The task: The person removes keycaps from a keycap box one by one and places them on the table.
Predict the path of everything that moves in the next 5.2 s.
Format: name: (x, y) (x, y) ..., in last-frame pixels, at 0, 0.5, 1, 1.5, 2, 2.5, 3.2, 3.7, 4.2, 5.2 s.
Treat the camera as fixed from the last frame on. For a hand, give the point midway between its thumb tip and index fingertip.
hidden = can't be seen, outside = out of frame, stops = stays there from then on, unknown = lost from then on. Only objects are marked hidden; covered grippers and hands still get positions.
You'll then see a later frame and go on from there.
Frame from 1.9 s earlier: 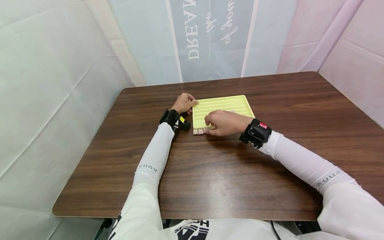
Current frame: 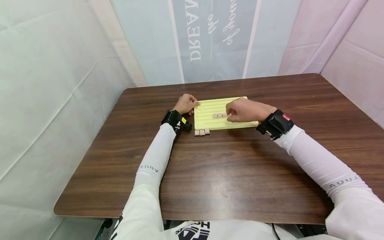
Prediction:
right hand: (231, 119) (238, 114) (237, 112) (235, 113) (235, 114) (235, 114) (236, 114) (238, 113) (238, 107) (231, 113)

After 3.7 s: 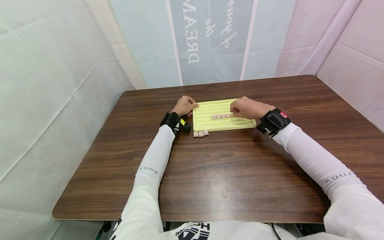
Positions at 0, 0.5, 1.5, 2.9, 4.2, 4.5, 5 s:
beige keycap: (233, 114) (234, 108) (226, 111) (217, 121) (210, 132) stops
right hand: (236, 114) (236, 109) (229, 114) (218, 125) (214, 133) stops

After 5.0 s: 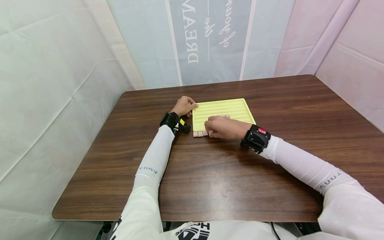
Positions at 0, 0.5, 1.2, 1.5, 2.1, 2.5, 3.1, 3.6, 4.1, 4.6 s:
right hand: (213, 134) (213, 133) (212, 131) (216, 126) (222, 124) (228, 117) (230, 109) (230, 110) (228, 114) (228, 115)

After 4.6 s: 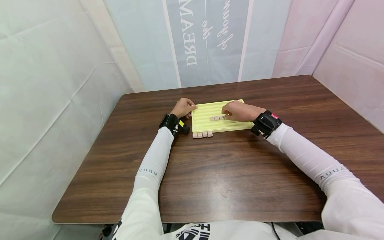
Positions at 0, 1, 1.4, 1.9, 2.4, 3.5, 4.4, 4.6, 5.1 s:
beige keycap: (226, 117) (227, 117) (227, 117) (227, 117) (227, 116) (231, 108) (225, 110) (223, 113) (220, 117)
right hand: (227, 117) (230, 118) (229, 118) (231, 118) (232, 116) (233, 107) (228, 113) (226, 115) (223, 118)

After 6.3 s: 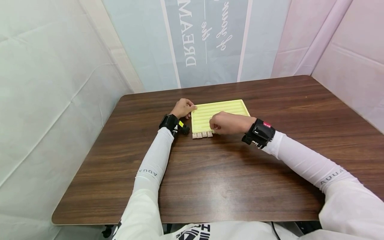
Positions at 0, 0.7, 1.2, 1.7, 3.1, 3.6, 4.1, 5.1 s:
right hand: (217, 131) (217, 133) (217, 133) (217, 133) (216, 135) (217, 135) (219, 133) (224, 122)

